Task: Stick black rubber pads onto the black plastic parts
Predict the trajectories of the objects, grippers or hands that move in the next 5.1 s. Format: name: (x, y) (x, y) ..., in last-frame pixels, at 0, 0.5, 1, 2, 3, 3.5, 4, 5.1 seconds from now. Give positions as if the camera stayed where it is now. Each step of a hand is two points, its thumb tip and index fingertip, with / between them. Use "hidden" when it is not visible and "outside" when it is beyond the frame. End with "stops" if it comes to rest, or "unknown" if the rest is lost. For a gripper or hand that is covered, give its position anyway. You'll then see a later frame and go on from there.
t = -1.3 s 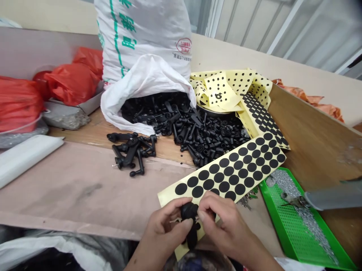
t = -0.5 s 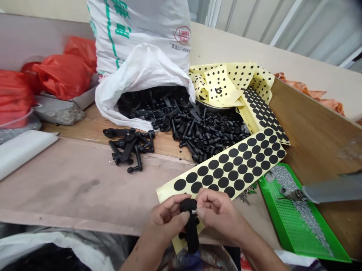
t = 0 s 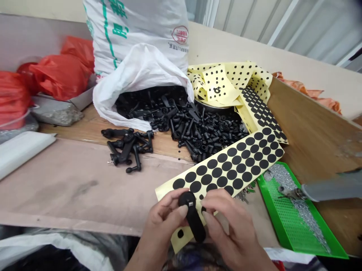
yellow sheet of black round pads: (223, 168) (223, 168) (223, 168) (223, 168) (223, 168) (223, 168) (220, 176) (225, 174)
black plastic crank handle: (193, 217) (194, 206) (193, 207) (190, 215) (183, 228) hidden hidden hidden
black round rubber pad: (187, 201) (186, 201) (186, 204) (184, 213) hidden hidden hidden hidden
left hand: (189, 204)/(188, 192) (190, 205)/(185, 191) (190, 209)/(186, 195) (186, 208)/(190, 207) (178, 214)/(185, 217) unknown
right hand: (211, 215)/(202, 209) (200, 207)/(191, 206) (196, 206)/(198, 215) (194, 208)/(197, 220) (183, 219)/(173, 213) (207, 204)/(199, 198) (214, 206)/(209, 208) unknown

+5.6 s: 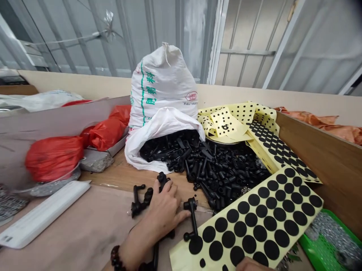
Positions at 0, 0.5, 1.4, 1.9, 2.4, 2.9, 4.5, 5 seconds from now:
black plastic crank handle: (192, 220) (195, 204) (209, 270) outside outside (207, 263) hidden hidden
black plastic crank handle: hidden (158, 245) (158, 245) (158, 245) (158, 245) (158, 245) (155, 247) (164, 265)
black round rubber pad: hidden (243, 270) (224, 257) (223, 262) (222, 262) (217, 259) hidden hidden
left hand: (190, 210)/(183, 205) (194, 212)/(202, 198) (212, 252)/(215, 240) (213, 255)/(216, 243) (216, 256)/(218, 245) (215, 263)/(217, 250) (156, 263)/(155, 239) outside/(171, 241)

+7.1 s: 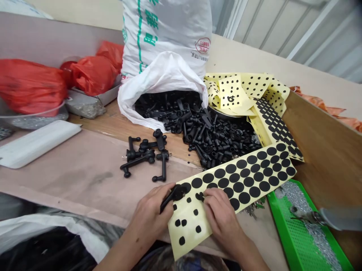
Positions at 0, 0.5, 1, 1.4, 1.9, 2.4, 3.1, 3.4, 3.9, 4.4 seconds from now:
black plastic crank handle: (171, 196) (174, 199) (184, 212) (185, 214) (186, 214) (183, 208) (187, 208) (188, 208) (182, 215) hidden
black round rubber pad: (200, 196) (200, 207) (198, 209) (198, 209) (197, 208) (195, 205) (196, 209) (198, 210) (186, 215) hidden
left hand: (169, 200)/(177, 185) (176, 204)/(181, 189) (187, 200)/(192, 195) (184, 201)/(193, 196) (189, 203)/(195, 199) (191, 207)/(192, 200) (195, 206)/(193, 206) (196, 207)/(198, 203) (183, 213)/(187, 206) (120, 233)/(126, 218)
right hand: (210, 203)/(203, 208) (210, 212)/(207, 217) (207, 210)/(210, 218) (206, 208)/(211, 217) (205, 208)/(208, 215) (203, 206)/(204, 214) (205, 208)/(208, 220) (206, 208)/(208, 223) (191, 217)/(182, 205) (193, 187)/(189, 190)

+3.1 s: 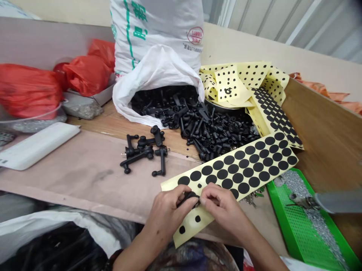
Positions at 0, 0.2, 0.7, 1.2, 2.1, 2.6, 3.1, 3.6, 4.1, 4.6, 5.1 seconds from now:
black plastic crank handle: (186, 199) (186, 199) (180, 205) hidden hidden hidden hidden hidden hidden hidden hidden
black plastic crank handle: (163, 161) (163, 161) (163, 161) (163, 161) (163, 161) (163, 161) (163, 150) (183, 186) (182, 194) (185, 190) (179, 193)
black round rubber pad: (193, 199) (194, 199) (183, 204) hidden hidden hidden hidden hidden hidden hidden hidden
black round rubber pad: (184, 181) (184, 181) (184, 181) (184, 181) (180, 183) (179, 183) (185, 187) (192, 182) (194, 186) (193, 188) (189, 190)
left hand: (194, 197)/(192, 197) (194, 197)/(196, 194) (181, 203)/(186, 197) (123, 224)/(128, 210) (175, 193)/(182, 189) (169, 195)/(179, 192) (164, 156)/(165, 145) (187, 187)/(193, 176) (185, 184)/(193, 181) (190, 190)/(195, 182) (187, 191)/(189, 186)
right hand: (203, 198)/(206, 209) (203, 198)/(206, 211) (189, 207)/(181, 196) (192, 179)/(188, 182) (190, 184)/(187, 191) (188, 188)/(185, 194) (194, 189)/(199, 190) (201, 184)/(205, 188) (201, 188)/(205, 192) (200, 190)/(205, 193) (193, 190)/(200, 193)

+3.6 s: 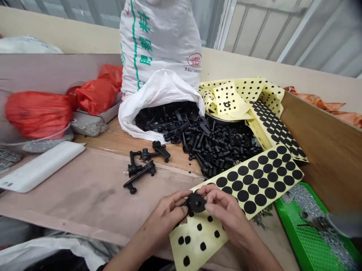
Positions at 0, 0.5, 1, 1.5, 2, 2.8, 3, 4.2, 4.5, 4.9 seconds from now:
yellow sheet of black round pads: (238, 193) (238, 193) (238, 193) (238, 193) (238, 193) (238, 193) (233, 195) (225, 194) stops
black plastic crank handle: (187, 206) (186, 216) (188, 211) (183, 214) hidden hidden hidden hidden hidden hidden
black plastic crank handle: (139, 175) (139, 175) (139, 175) (139, 175) (139, 175) (141, 166) (147, 177) (179, 217) (183, 220) (185, 217)
black round rubber pad: (196, 202) (198, 207) (198, 208) (193, 211) hidden hidden hidden hidden hidden hidden
black round rubber pad: (199, 194) (199, 194) (199, 194) (199, 194) (199, 194) (199, 194) (198, 195) (210, 203) (201, 216) (198, 219)
left hand: (191, 209)/(197, 195) (189, 205)/(197, 200) (195, 212)/(199, 201) (191, 212)/(193, 205) unknown
right hand: (206, 205)/(210, 209) (206, 210)/(211, 213) (205, 212)/(210, 215) (198, 211)/(204, 214) (206, 195)/(203, 196) (205, 195)/(201, 194) (206, 194)/(202, 198) (217, 206)/(221, 210) (210, 219)/(213, 221) (209, 222)/(212, 225)

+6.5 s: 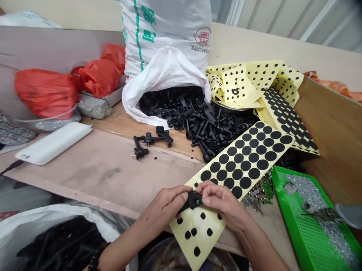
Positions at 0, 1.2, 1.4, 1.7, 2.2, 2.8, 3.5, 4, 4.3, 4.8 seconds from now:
yellow sheet of black round pads: (228, 175) (228, 175) (228, 175) (228, 175) (228, 175) (214, 176) (205, 181) (205, 183) (209, 185) (214, 181)
black plastic crank handle: (184, 204) (152, 230) hidden hidden hidden hidden hidden hidden hidden hidden
black plastic crank handle: (138, 146) (138, 146) (138, 146) (138, 146) (135, 136) (143, 149) (141, 154) stops
black round rubber pad: (195, 199) (164, 223) hidden hidden hidden hidden hidden hidden hidden hidden
black round rubber pad: hidden (218, 200) (218, 200) (218, 200) (218, 200) (219, 197) (213, 210) (217, 210) (210, 220) (211, 227)
left hand: (188, 193)/(196, 195) (161, 226)/(167, 212) unknown
right hand: (202, 200)/(206, 205) (174, 220)/(163, 214) (204, 210)/(197, 212) (224, 198)/(219, 194) (223, 198)/(218, 197) (224, 198)/(220, 201) (224, 213)/(215, 216) (223, 217)/(219, 225) (222, 222)/(220, 232) (223, 234)/(223, 242)

